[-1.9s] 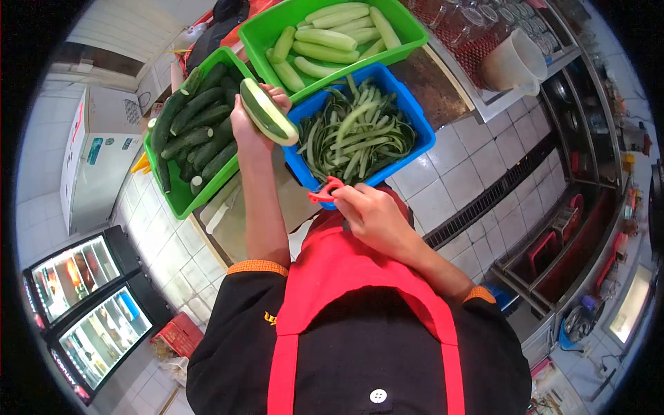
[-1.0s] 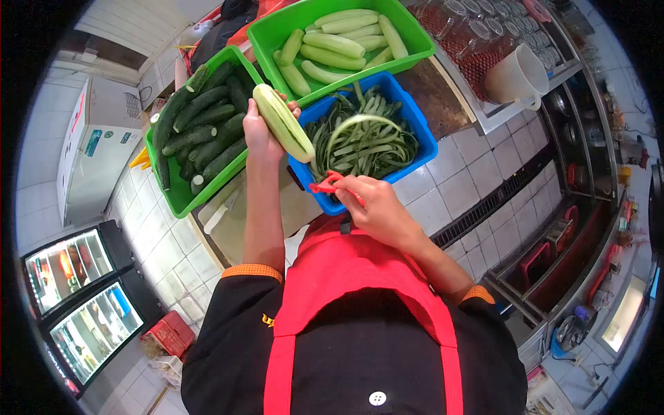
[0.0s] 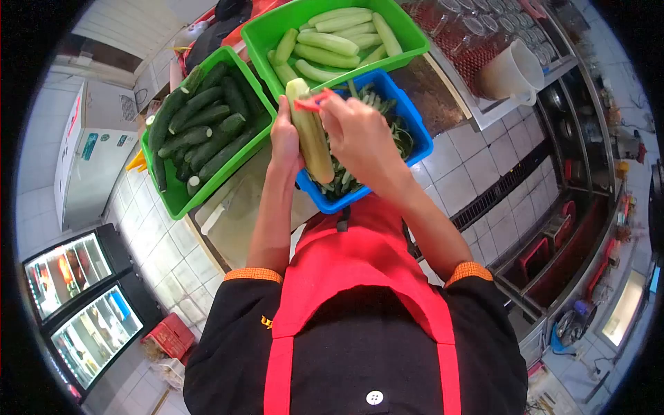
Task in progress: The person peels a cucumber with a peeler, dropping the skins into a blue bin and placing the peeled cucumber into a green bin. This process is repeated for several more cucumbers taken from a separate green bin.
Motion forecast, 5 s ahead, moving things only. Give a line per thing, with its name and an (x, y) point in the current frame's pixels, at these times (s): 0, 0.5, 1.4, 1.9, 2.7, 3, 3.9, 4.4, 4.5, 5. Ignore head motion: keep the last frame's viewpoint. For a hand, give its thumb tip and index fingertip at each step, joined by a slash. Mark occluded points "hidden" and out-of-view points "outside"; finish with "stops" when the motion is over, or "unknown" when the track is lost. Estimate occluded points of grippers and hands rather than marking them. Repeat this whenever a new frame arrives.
red vegetable peeler: (314, 102) (352, 125) (334, 104) (334, 166) (375, 152) (372, 158) (394, 159) (322, 74) (328, 60) (301, 118)
cucumber: (309, 132) (320, 140) (315, 139) (290, 134) (297, 76) (304, 48) stops
long curved cucumber: (165, 117) (165, 117) (165, 117) (165, 117) (165, 117) (165, 117) (147, 110) (295, 118) (308, 124) (279, 100)
left hand: (279, 94)/(312, 92) (304, 94)/(330, 104) (293, 97)/(320, 100) (265, 99)/(294, 97) (271, 39)/(292, 45) (218, 40)/(222, 42) (156, 101)/(146, 105) (262, 82)/(303, 88) (278, 82)/(317, 88) (250, 75)/(284, 74)
right hand: (330, 111)/(333, 110) (371, 134)/(370, 129) (345, 118)/(346, 112) (350, 175)/(351, 173) (386, 160)/(386, 144) (382, 167)/(384, 149) (406, 160)/(397, 155) (337, 99)/(335, 80) (344, 92)/(343, 71) (318, 136)/(315, 122)

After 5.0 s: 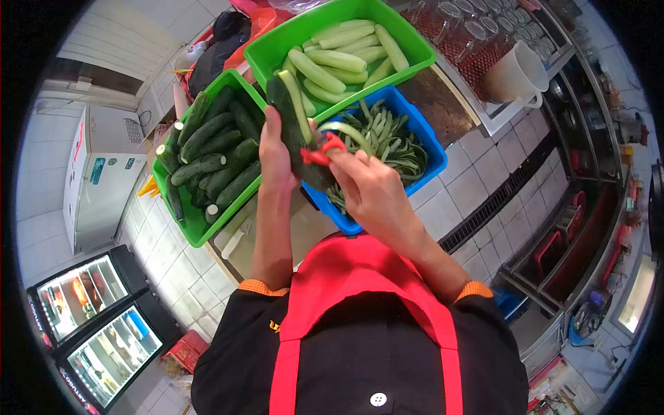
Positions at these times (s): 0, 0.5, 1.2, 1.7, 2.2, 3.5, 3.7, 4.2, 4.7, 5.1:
red vegetable peeler: (323, 150) (353, 145) (360, 101) (344, 179) (326, 88) (329, 90) (325, 94) (331, 144) (317, 144) (330, 105)
long curved cucumber: (297, 130) (318, 134) (334, 151) (283, 119) (313, 145) (308, 146) (307, 144) (289, 129) (288, 132) (309, 146)
left hand: (264, 105)/(297, 101) (301, 97)/(330, 111) (322, 105)/(349, 107) (241, 97)/(277, 83) (291, 101)/(317, 101) (291, 98)/(326, 104) (288, 98)/(320, 98) (250, 92)/(295, 87) (252, 100)/(292, 97) (291, 105)/(320, 110)
right hand: (342, 168)/(338, 154) (369, 158)/(368, 147) (377, 121)/(375, 107) (359, 191)/(359, 184) (340, 111)/(345, 103) (352, 104)/(353, 99) (345, 111)/(346, 107) (347, 156)/(346, 149) (334, 158)/(333, 154) (347, 121)/(349, 116)

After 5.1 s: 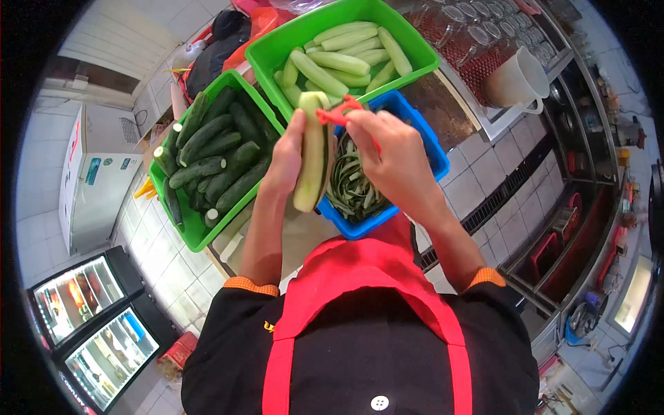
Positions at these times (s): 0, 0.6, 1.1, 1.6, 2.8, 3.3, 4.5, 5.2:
red vegetable peeler: (339, 112) (336, 155) (357, 160) (344, 117) (358, 157) (358, 112) (358, 158) (342, 204)
long curved cucumber: (313, 151) (296, 131) (297, 139) (322, 153) (319, 145) (337, 152) (313, 130) (301, 126)
left hand: (296, 109)/(325, 115) (262, 96)/(302, 94) (264, 102)/(302, 106) (307, 109)/(335, 126) (291, 111)/(330, 118) (324, 117)/(347, 121) (285, 93)/(320, 96) (272, 92)/(304, 92)
right hand: (356, 128)/(358, 124) (355, 169)/(354, 167) (372, 171)/(373, 171) (356, 135)/(358, 133) (376, 170)/(377, 170) (370, 125)/(370, 119) (375, 173)/(376, 170) (357, 205)/(355, 199)

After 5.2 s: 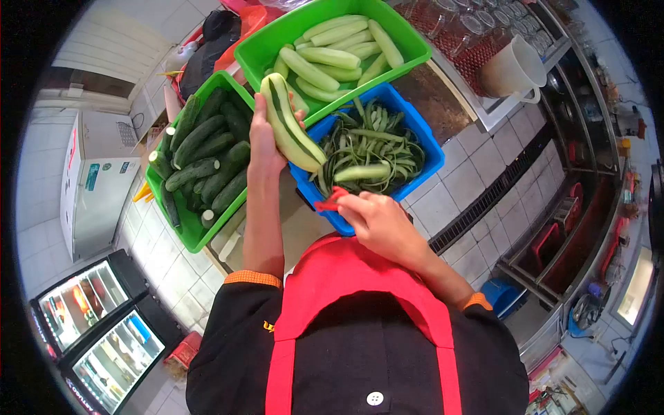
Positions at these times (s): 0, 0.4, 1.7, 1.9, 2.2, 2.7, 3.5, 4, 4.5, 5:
red vegetable peeler: (332, 201) (343, 91) (354, 187) (363, 173) (376, 184) (373, 185) (344, 88) (350, 139) (326, 139) (342, 84)
long curved cucumber: (288, 124) (321, 138) (283, 102) (312, 48) (345, 40) stops
short cucumber: (185, 121) (185, 121) (185, 121) (185, 121) (185, 121) (169, 94) (327, 127) (306, 111) (302, 111) (334, 133)
left hand: (259, 92)/(292, 90) (300, 96)/(327, 96) (245, 72)/(272, 67) (221, 63)/(265, 42) (215, 102)/(180, 97) (187, 84)/(173, 83) (296, 89)/(320, 85) (278, 83)/(313, 82) (271, 85)/(301, 85) (310, 89)/(323, 91)
right hand: (348, 202)/(346, 196) (354, 111)/(355, 105) (363, 196)/(366, 195) (377, 179)/(376, 173) (390, 188)/(387, 183) (385, 189)/(383, 183) (360, 110)/(361, 102) (363, 157)/(362, 145) (347, 152)/(347, 146) (356, 104)/(357, 95)

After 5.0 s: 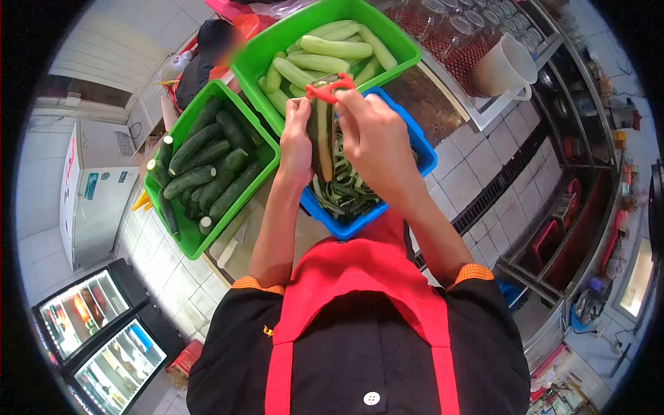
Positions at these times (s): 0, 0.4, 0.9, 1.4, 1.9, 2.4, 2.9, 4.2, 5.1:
red vegetable peeler: (330, 89) (335, 175) (333, 90) (315, 183) (321, 118) (341, 120) (332, 93) (325, 168) (320, 177)
short cucumber: (323, 137) (288, 115) (321, 135) (280, 109) (307, 127) (313, 128) (319, 132) (288, 109) (287, 113)
left hand: (300, 95)/(313, 97) (259, 91)/(295, 92) (301, 94)/(327, 99) (252, 95)/(281, 84) (285, 95)/(307, 91) (294, 91)/(322, 97) (301, 94)/(327, 96) (258, 90)/(288, 84) (257, 98)/(284, 87)
right hand: (345, 108)/(345, 100) (352, 187)/(352, 181) (348, 107)/(352, 100) (334, 192)/(333, 186) (334, 135)/(336, 127) (358, 134)/(359, 128) (348, 107)/(349, 101) (340, 185)/(338, 176) (334, 182)/(333, 175)

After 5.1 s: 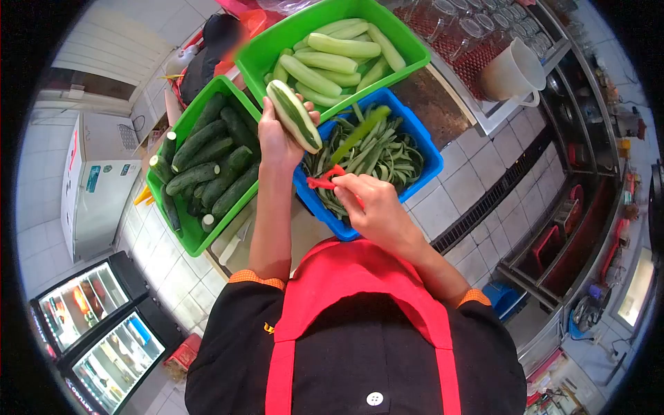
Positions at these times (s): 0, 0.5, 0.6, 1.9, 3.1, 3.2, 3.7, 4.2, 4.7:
red vegetable peeler: (326, 179) (338, 101) (333, 116) (353, 123) (348, 106) (342, 134) (367, 184) (379, 181) (362, 169)
short cucumber: (295, 116) (323, 139) (318, 139) (325, 143) (330, 137) (325, 132) (305, 31) (338, 30) (338, 30)
thick dark cucumber: (160, 169) (160, 169) (160, 169) (160, 169) (160, 169) (160, 169) (160, 169) (155, 170) (119, 169)
left hand: (263, 96)/(291, 85) (308, 104)/(327, 101) (300, 101)/(323, 97) (306, 103)/(332, 107) (316, 97)/(331, 97) (305, 95)/(323, 96) (248, 27)/(283, 29) (162, 159)/(148, 165) (92, 170)/(115, 144)
right hand: (340, 186)/(339, 178) (355, 122)/(355, 112) (349, 135)/(350, 128) (367, 143)/(365, 132) (365, 121)/(365, 112) (357, 147)/(356, 139) (381, 196)/(377, 190) (390, 188)/(385, 184) (376, 176)/(371, 171)

